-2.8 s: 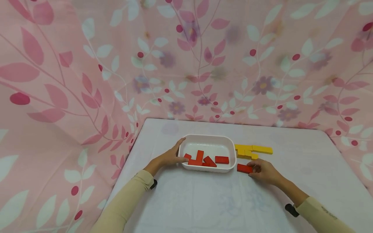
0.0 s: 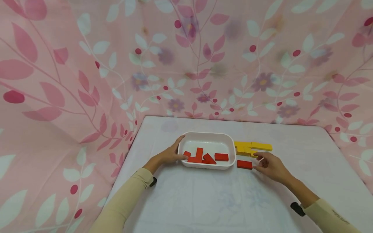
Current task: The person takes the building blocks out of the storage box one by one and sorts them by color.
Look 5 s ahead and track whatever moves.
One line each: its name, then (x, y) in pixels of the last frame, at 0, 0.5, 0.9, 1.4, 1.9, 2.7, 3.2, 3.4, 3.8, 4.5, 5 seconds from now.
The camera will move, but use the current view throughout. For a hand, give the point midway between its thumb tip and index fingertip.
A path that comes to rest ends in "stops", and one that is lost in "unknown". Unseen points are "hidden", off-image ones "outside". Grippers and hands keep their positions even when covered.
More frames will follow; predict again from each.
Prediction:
right hand: (253, 162) (245, 156) (237, 153) (225, 153) (213, 155) (198, 158) stops

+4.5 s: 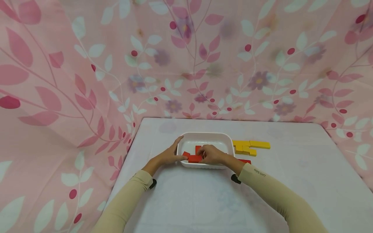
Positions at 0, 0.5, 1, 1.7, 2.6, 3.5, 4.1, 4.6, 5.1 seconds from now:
thick red rectangular block: (195, 159) (196, 157) (197, 155) (204, 152) (224, 148) (253, 153) (261, 159) (259, 161) (258, 161)
right hand: (197, 161) (197, 159) (199, 157) (206, 154) (227, 151) (256, 156) (264, 162) (262, 164) (261, 162)

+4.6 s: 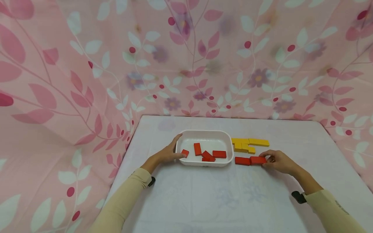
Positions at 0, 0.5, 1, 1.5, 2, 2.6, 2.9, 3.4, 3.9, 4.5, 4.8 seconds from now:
right hand: (261, 162) (260, 160) (261, 158) (260, 153) (253, 149) (239, 147) (230, 147) (216, 151) (205, 157) (203, 161) (202, 161)

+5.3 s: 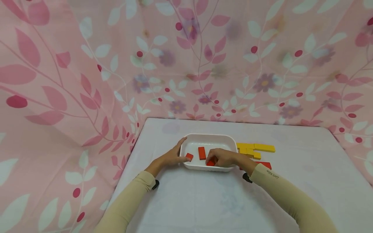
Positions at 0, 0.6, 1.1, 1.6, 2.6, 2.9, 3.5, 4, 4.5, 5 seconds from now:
small red square block: (210, 163) (210, 161) (211, 157) (216, 151) (243, 152) (256, 154) (273, 159) (276, 164) (275, 168) (274, 168)
right hand: (208, 166) (208, 163) (209, 160) (214, 154) (241, 156) (254, 156) (271, 161) (275, 166) (274, 171) (271, 170)

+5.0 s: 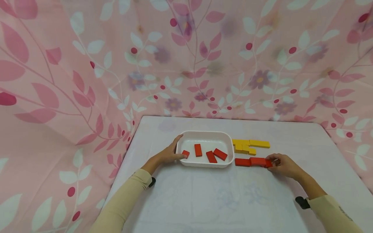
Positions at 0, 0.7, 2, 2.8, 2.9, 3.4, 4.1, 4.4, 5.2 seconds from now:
right hand: (266, 166) (267, 165) (259, 147) (227, 141) (223, 141) (203, 143) (189, 149) (186, 150) (184, 157)

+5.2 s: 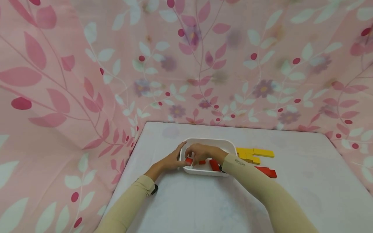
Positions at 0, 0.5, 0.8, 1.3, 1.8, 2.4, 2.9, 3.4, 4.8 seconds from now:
small red square block: (189, 161) (190, 162) (189, 163) (190, 163) (191, 163) (191, 158) (197, 152) (206, 147) (243, 145)
right hand: (188, 163) (188, 167) (188, 167) (188, 165) (189, 167) (189, 160) (196, 155) (205, 150) (242, 149)

